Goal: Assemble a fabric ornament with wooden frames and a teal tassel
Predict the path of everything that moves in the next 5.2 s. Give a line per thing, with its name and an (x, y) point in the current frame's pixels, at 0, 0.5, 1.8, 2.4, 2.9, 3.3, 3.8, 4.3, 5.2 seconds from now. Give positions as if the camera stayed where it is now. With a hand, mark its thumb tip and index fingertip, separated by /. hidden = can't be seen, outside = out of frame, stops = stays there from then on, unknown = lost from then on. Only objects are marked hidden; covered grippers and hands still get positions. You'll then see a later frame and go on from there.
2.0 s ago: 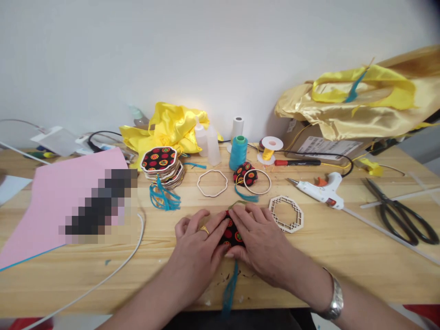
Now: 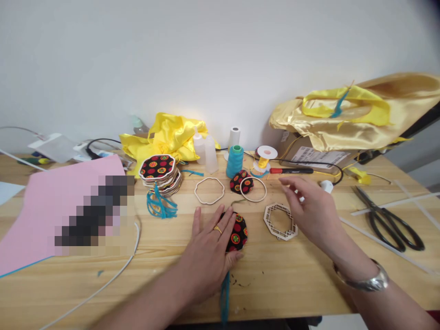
octagonal wooden lattice frame: (280, 222) (279, 219) (231, 233) (220, 228) (212, 222) (207, 217) (203, 213) (205, 214) (218, 248)
white hot glue gun: (325, 188) (325, 188) (325, 188) (308, 204) (319, 169) (273, 195) (271, 200) (276, 194) (297, 183)
left hand: (235, 246)/(239, 215) (215, 232)/(219, 208) (220, 234)/(222, 238) (208, 225)/(211, 223) (201, 224)/(202, 224) (201, 223)/(199, 225) (195, 221)/(193, 219) (196, 221)/(194, 219) (206, 236)/(205, 244)
right hand: (286, 187)/(278, 182) (279, 232)/(280, 235) (273, 241)/(261, 232) (316, 197)/(300, 196) (320, 187)/(296, 172) (267, 210)/(266, 209) (265, 208)/(262, 211) (270, 203)/(272, 209) (287, 191)/(288, 196)

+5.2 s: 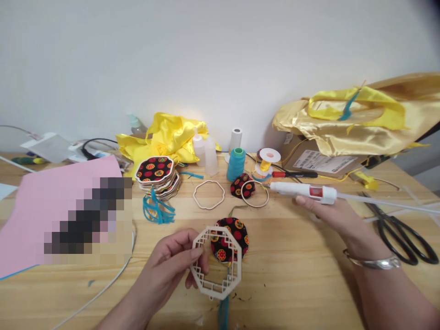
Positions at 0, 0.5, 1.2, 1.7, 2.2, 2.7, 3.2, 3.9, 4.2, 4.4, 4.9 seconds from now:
octagonal wooden lattice frame: (217, 262) (227, 296) (228, 295) (229, 295) (229, 294) (228, 295) (219, 319) (220, 316) (220, 316) (220, 315) (220, 308)
white hot glue gun: (303, 191) (271, 217) (261, 221) (257, 222) (262, 220) (278, 212) (249, 238) (245, 236) (245, 233) (272, 223) (285, 230)
left hand: (204, 247)/(203, 256) (213, 276)/(217, 278) (218, 274)/(223, 278) (218, 277)/(222, 281) (218, 274)/(224, 276) (217, 275)/(220, 280) (214, 296)/(217, 306) (216, 295)/(217, 307) (215, 294)/(217, 302) (214, 291)/(216, 296) (215, 280)/(218, 285)
right hand: (292, 198)/(292, 203) (262, 229)/(279, 230) (252, 230)/(271, 234) (249, 232)/(266, 236) (254, 229)/(274, 233) (268, 222)/(287, 227) (240, 256)/(262, 250) (238, 251)/(257, 248) (239, 250)/(256, 246) (262, 235)/(284, 237) (278, 248)/(300, 242)

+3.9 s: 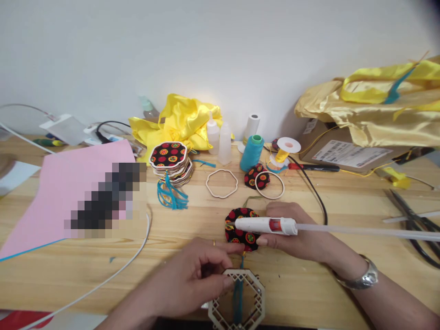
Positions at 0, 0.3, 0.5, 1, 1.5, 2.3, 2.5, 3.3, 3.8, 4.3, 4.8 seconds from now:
octagonal wooden lattice frame: (236, 301) (236, 301) (237, 300) (237, 293) (237, 293) (237, 294) (235, 298) (230, 289) stops
white hot glue gun: (266, 225) (265, 223) (296, 214) (307, 223) (304, 218) (307, 228) (292, 239) (289, 239) (301, 234) (304, 222) (305, 227)
left hand: (232, 280)/(233, 292) (231, 279)/(233, 287) (231, 276)/(232, 281) (232, 266)/(234, 271) (231, 266)/(234, 271) (232, 267)/(235, 274) (233, 270)/(235, 277) (227, 266)/(231, 273) stops
right hand: (255, 240)/(274, 238) (256, 240)/(273, 236) (283, 226)/(306, 229) (299, 241)/(322, 236) (295, 231)/(319, 230) (300, 250)/(322, 242) (284, 261)/(306, 249) (281, 259)/(302, 250) (294, 253)/(315, 248) (295, 236)/(317, 234) (297, 244)/(317, 244)

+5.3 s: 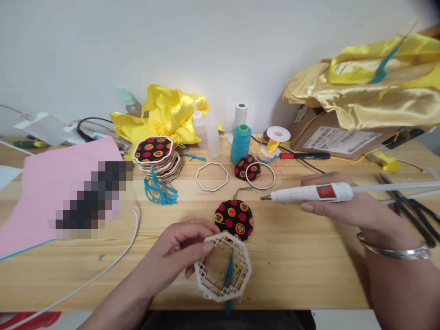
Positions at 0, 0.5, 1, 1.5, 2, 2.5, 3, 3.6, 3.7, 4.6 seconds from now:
octagonal wooden lattice frame: (223, 267) (231, 219) (235, 221) stops
left hand: (215, 242)/(221, 244) (218, 216)/(221, 210) (224, 213)/(226, 206) (226, 214)/(227, 206) (225, 214)/(220, 202) (236, 248)/(228, 195) (234, 240)/(228, 194) (233, 240)/(228, 196) (233, 238)/(228, 196) (245, 234)/(240, 202)
right hand: (298, 206)/(318, 208) (304, 202)/(311, 202) (301, 204)/(319, 203) (300, 205)/(316, 206) stops

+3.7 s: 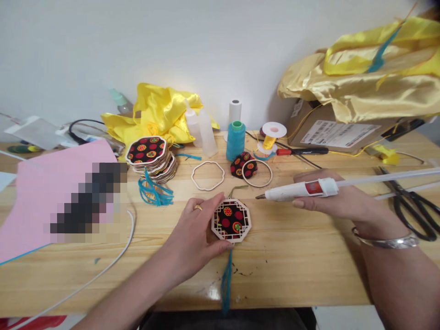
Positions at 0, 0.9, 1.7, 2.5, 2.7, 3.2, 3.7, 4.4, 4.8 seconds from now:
octagonal wooden lattice frame: (231, 221) (234, 221) (234, 221) (232, 222) (232, 221) (232, 221) (232, 221) (239, 221) (240, 221)
left hand: (229, 238)/(224, 195) (241, 233)/(236, 201) (241, 234)/(235, 202) (230, 236)/(224, 193) (229, 234)/(225, 195) (230, 234)/(226, 196) (231, 236)/(226, 197) (243, 241)/(250, 200) (242, 231)/(255, 204)
right hand: (291, 203)/(309, 204) (291, 206)/(310, 203) (287, 205)/(306, 204) (295, 205)/(297, 201) (295, 204)/(295, 201) (291, 201)/(294, 199) (289, 198)/(296, 198) (295, 200)/(315, 198) (297, 200)/(319, 198)

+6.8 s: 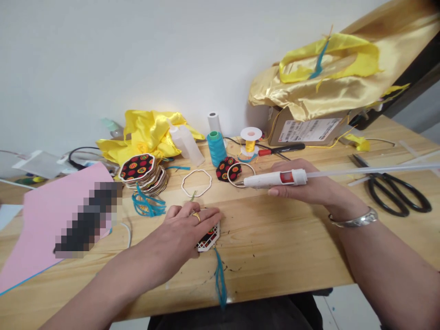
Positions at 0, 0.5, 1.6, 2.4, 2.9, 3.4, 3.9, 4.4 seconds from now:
patterned fabric ornament with teal tassel and cord loop: (206, 235) (197, 243) (221, 228) (227, 241) stops
octagonal wooden lattice frame: (208, 237) (201, 243) hidden hidden hidden hidden hidden hidden
white hot glue gun: (276, 179) (277, 179) (270, 181) (277, 176) (283, 167) (268, 185) (280, 169) (275, 179)
black and red patterned fabric pad: (228, 170) (228, 170) (228, 170) (218, 161) (229, 214) (254, 225) (247, 228) (231, 220)
left hand: (192, 241)/(224, 215) (197, 251)/(209, 230) (200, 240)/(212, 227) (206, 165)/(206, 167) (219, 214)/(225, 203) (248, 219)/(246, 220) (245, 212)/(252, 211) (225, 205)/(230, 201)
right hand: (269, 194)/(287, 190) (270, 194)/(288, 191) (262, 194)/(280, 192) (267, 188)/(283, 189) (264, 186)/(258, 167) (253, 204)/(251, 195) (260, 184)/(259, 174) (257, 200)/(255, 190)

